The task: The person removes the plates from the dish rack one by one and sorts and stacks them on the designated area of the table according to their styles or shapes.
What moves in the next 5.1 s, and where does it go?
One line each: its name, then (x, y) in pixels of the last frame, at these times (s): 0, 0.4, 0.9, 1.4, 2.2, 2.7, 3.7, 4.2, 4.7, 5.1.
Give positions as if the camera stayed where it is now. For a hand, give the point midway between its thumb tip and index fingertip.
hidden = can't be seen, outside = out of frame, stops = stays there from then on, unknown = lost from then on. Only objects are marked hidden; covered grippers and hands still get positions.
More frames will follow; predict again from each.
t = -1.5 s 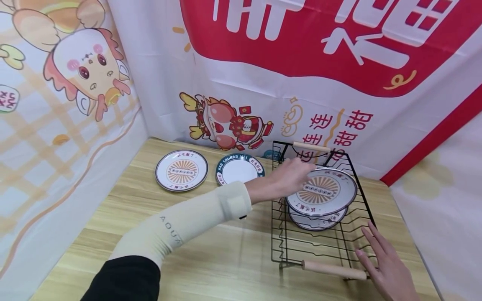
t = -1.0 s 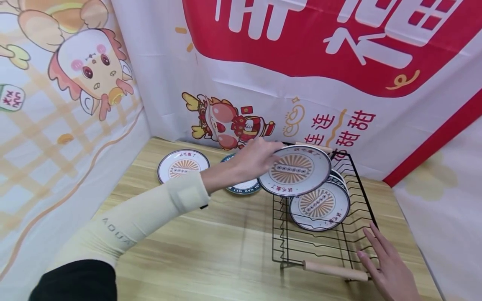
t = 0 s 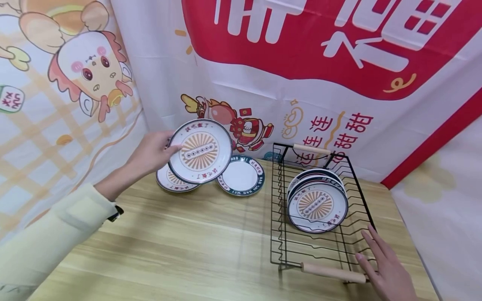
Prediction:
white plate with orange sunburst: (200, 151) (178, 153) (172, 161) (177, 167) (180, 171) stops
left hand: (178, 146) (156, 151) (151, 164) (156, 170) (160, 175) (159, 180) (158, 182) (168, 162) (204, 156) (231, 160)

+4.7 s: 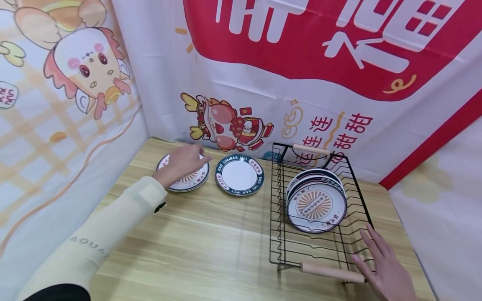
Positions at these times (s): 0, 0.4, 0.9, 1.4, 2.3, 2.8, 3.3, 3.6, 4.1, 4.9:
white plate with orange sunburst: (316, 206) (316, 206) (316, 206) (316, 206) (316, 206) (316, 206) (317, 204) (318, 198) (318, 179) (257, 154)
left hand: (203, 156) (230, 160) (264, 170) (288, 183) (305, 195) (306, 193) (306, 191) (306, 185) (301, 168) (236, 147)

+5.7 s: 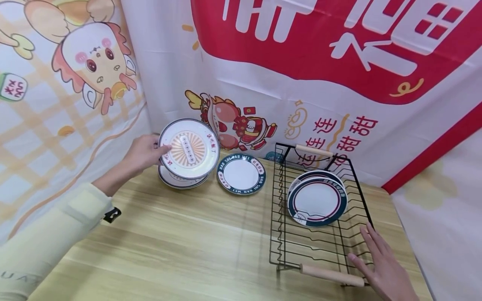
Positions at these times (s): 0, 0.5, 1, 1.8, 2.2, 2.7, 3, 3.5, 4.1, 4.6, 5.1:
white plate with orange sunburst: (188, 149) (177, 158) (177, 162) (180, 165) (182, 165) stops
left hand: (168, 149) (156, 158) (158, 163) (160, 171) (159, 172) (161, 175) (159, 172) (178, 153) (237, 149) (278, 160) (302, 180)

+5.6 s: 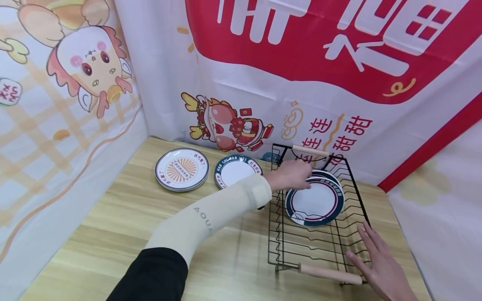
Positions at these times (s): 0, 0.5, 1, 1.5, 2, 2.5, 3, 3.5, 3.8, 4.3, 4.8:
teal-rimmed plate with red ring: (315, 201) (314, 200) (314, 200) (317, 195) (321, 180) (314, 169) (296, 160) (258, 163) (230, 176) (213, 202) (212, 220)
left hand: (303, 185) (303, 188) (301, 185) (302, 180) (305, 168) (295, 158) (273, 151) (237, 153) (208, 168) (192, 195) (192, 214)

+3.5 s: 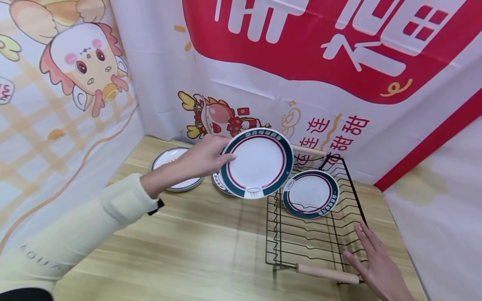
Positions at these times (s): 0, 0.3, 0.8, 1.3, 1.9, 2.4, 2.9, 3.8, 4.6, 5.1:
teal-rimmed plate with red ring: (256, 163) (228, 176) (210, 202) (210, 220) (209, 225) (210, 228) (213, 230) stops
left hand: (234, 153) (205, 168) (189, 195) (189, 214) (189, 221) (183, 230) (180, 225) (241, 167) (293, 166) (305, 176)

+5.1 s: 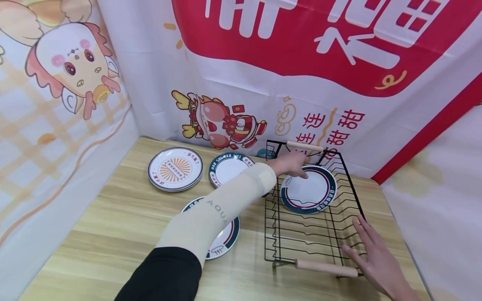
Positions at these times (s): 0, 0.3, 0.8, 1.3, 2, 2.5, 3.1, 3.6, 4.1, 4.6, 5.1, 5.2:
teal-rimmed plate with red ring: (309, 190) (309, 190) (309, 190) (309, 186) (299, 160) (277, 157) (226, 168) (205, 190) (201, 209) (201, 220) (203, 224) (203, 224)
left hand: (302, 173) (301, 173) (300, 171) (301, 169) (285, 149) (261, 143) (209, 154) (188, 178) (183, 198) (183, 210) (183, 217) (183, 217)

